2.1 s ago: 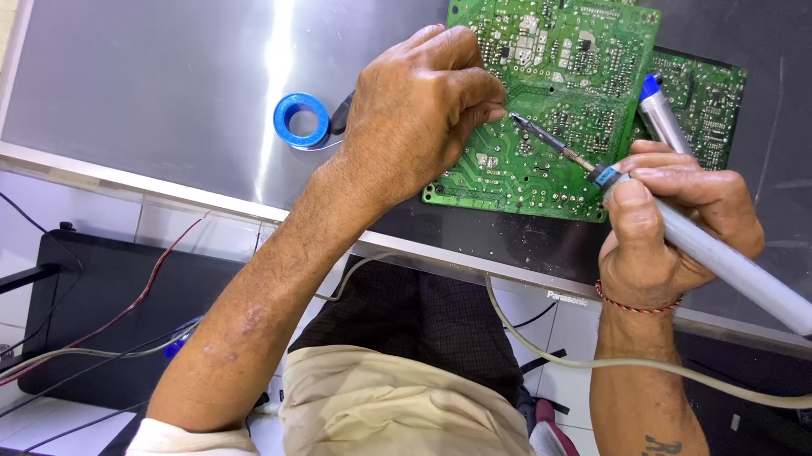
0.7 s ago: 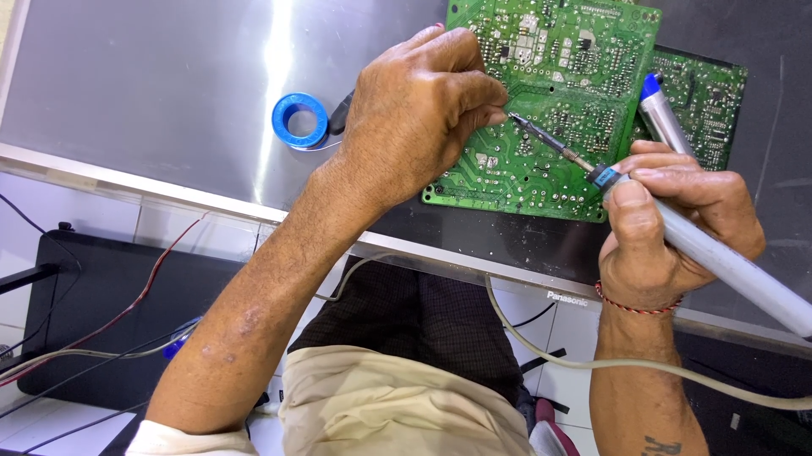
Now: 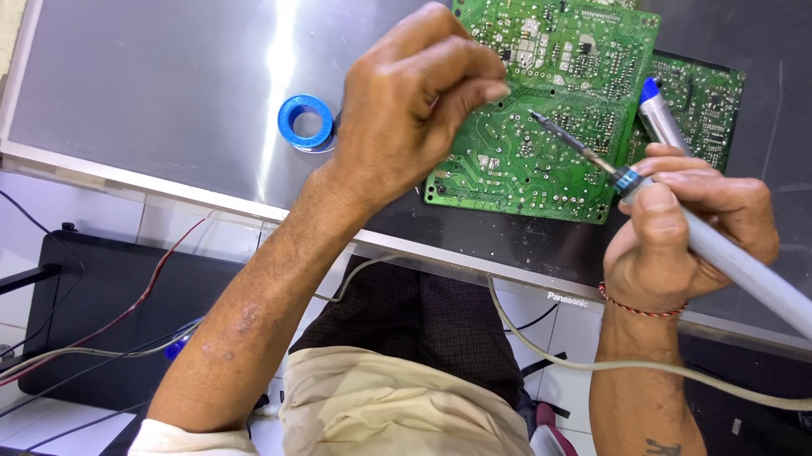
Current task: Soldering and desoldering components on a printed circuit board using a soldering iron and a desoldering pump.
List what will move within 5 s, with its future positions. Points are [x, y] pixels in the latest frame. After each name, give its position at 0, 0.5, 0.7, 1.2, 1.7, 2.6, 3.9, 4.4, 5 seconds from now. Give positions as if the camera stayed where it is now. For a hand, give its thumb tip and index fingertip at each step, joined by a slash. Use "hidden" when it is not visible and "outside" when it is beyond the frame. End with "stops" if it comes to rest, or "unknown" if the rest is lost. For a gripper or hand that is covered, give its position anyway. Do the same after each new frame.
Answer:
grey-handled soldering iron: [695, 234] [705, 234] [705, 233] [689, 231] [686, 232] [678, 231] stops
thin solder wire: [510, 89] [502, 95] [499, 97] [493, 102] [482, 93] [489, 98] [488, 99] [490, 100] [494, 102]
left hand: [508, 82]/[491, 77] [419, 47]/[424, 12] [484, 64]/[479, 67] [488, 98]/[480, 95] [462, 82]/[466, 95] [475, 88]/[474, 93] [476, 88]/[472, 97] [481, 90]/[479, 94] [483, 92]/[481, 93]
right hand: [656, 188]/[675, 192] [667, 183]/[681, 185] [667, 183]/[678, 185] [650, 185]/[667, 189] [642, 185]/[659, 189] [632, 182]/[648, 187] stops

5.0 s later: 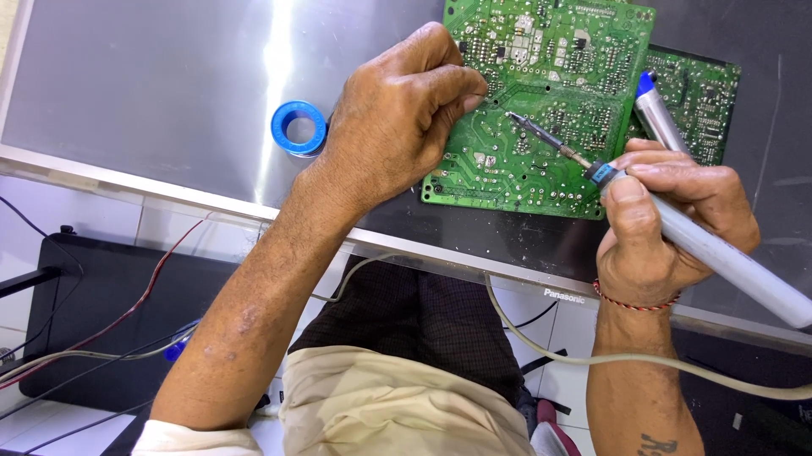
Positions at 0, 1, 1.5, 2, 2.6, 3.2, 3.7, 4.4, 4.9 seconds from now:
grey-handled soldering iron: [674, 225] [689, 230] [683, 231] [681, 230] [680, 227] [682, 223] [695, 166] [686, 130] [690, 136]
left hand: [478, 89]/[477, 90] [483, 76]/[478, 83] [485, 69]/[485, 86] [457, 79]/[480, 82] [474, 66]/[481, 82] [480, 68]/[483, 83] [473, 67]/[482, 83] stops
right hand: [630, 179]/[645, 181] [649, 181]/[662, 183] [637, 186]/[660, 189] [637, 185]/[658, 186] [636, 179]/[657, 183] [639, 176]/[656, 180] [658, 133]/[666, 129] [648, 99]/[669, 105] [656, 107]/[683, 101]

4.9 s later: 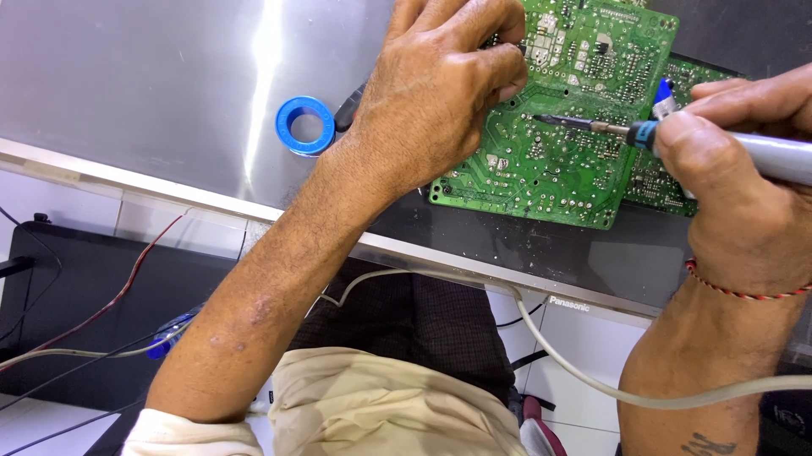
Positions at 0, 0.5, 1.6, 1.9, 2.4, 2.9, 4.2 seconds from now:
grey-handled soldering iron: [710, 147] [708, 147] [711, 147] [712, 147] [723, 160] [715, 213] [702, 203]
thin solder wire: hidden hidden hidden hidden hidden [521, 87] [517, 109]
left hand: [490, 69]/[501, 84] [501, 71]/[502, 86] [500, 67]/[506, 83] [500, 69]/[505, 82] [507, 66]/[512, 81] [525, 78]/[507, 73] [520, 97]/[498, 100]
right hand: [677, 116]/[706, 111] [672, 121]/[697, 115] [674, 118]/[700, 111] [677, 120]/[701, 117] [713, 158]/[732, 178] [702, 192]/[722, 193] [670, 169]/[694, 176]

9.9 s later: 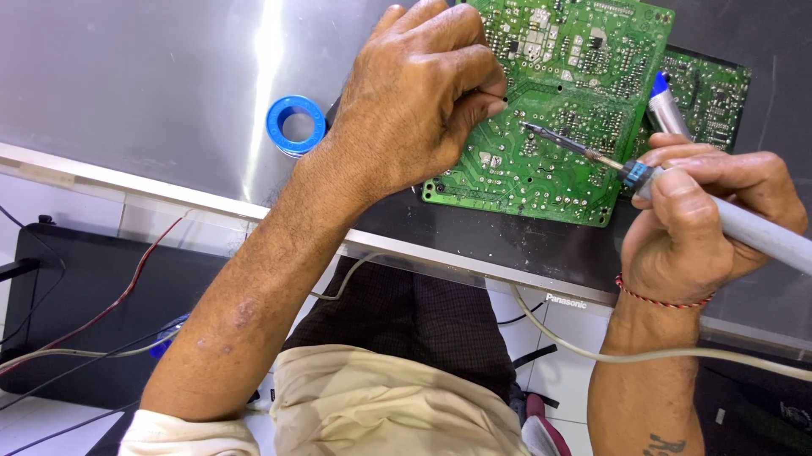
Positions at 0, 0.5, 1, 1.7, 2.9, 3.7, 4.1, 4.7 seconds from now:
thin solder wire: [510, 106] [509, 108] [510, 109] [518, 81] [514, 132] stops
left hand: [511, 98]/[487, 98] [517, 101]/[491, 100] [517, 99]/[489, 99] [518, 71]/[492, 73] [502, 124]/[493, 124] stops
right hand: [671, 173]/[686, 175] [669, 174]/[683, 175] [671, 172]/[683, 174] [698, 182]/[706, 179] [665, 179]/[680, 184] stops

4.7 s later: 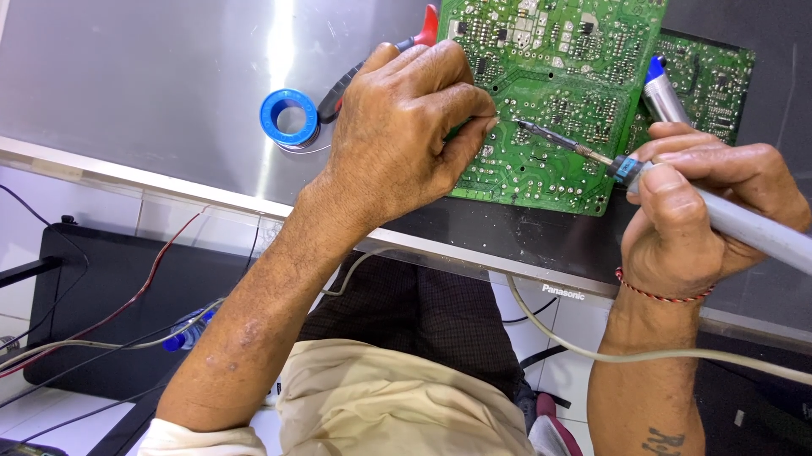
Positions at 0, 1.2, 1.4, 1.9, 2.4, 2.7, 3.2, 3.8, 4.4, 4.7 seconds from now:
grey-handled soldering iron: [698, 204] [695, 206] [695, 207] [698, 206] [707, 208] [712, 212] [727, 207] [722, 206] stops
thin solder wire: [504, 120] [503, 119] [503, 119] [503, 118] [503, 117] [504, 120] [505, 111] [506, 103] [502, 105] [502, 108]
left hand: [494, 114]/[485, 114] [487, 110]/[479, 113] [493, 114]/[484, 114] [490, 112]/[482, 115] [494, 105]/[483, 109] [499, 114]/[488, 105] [502, 103]/[487, 93] [496, 95]/[478, 91] [493, 97]/[485, 90] [486, 98]/[484, 97]

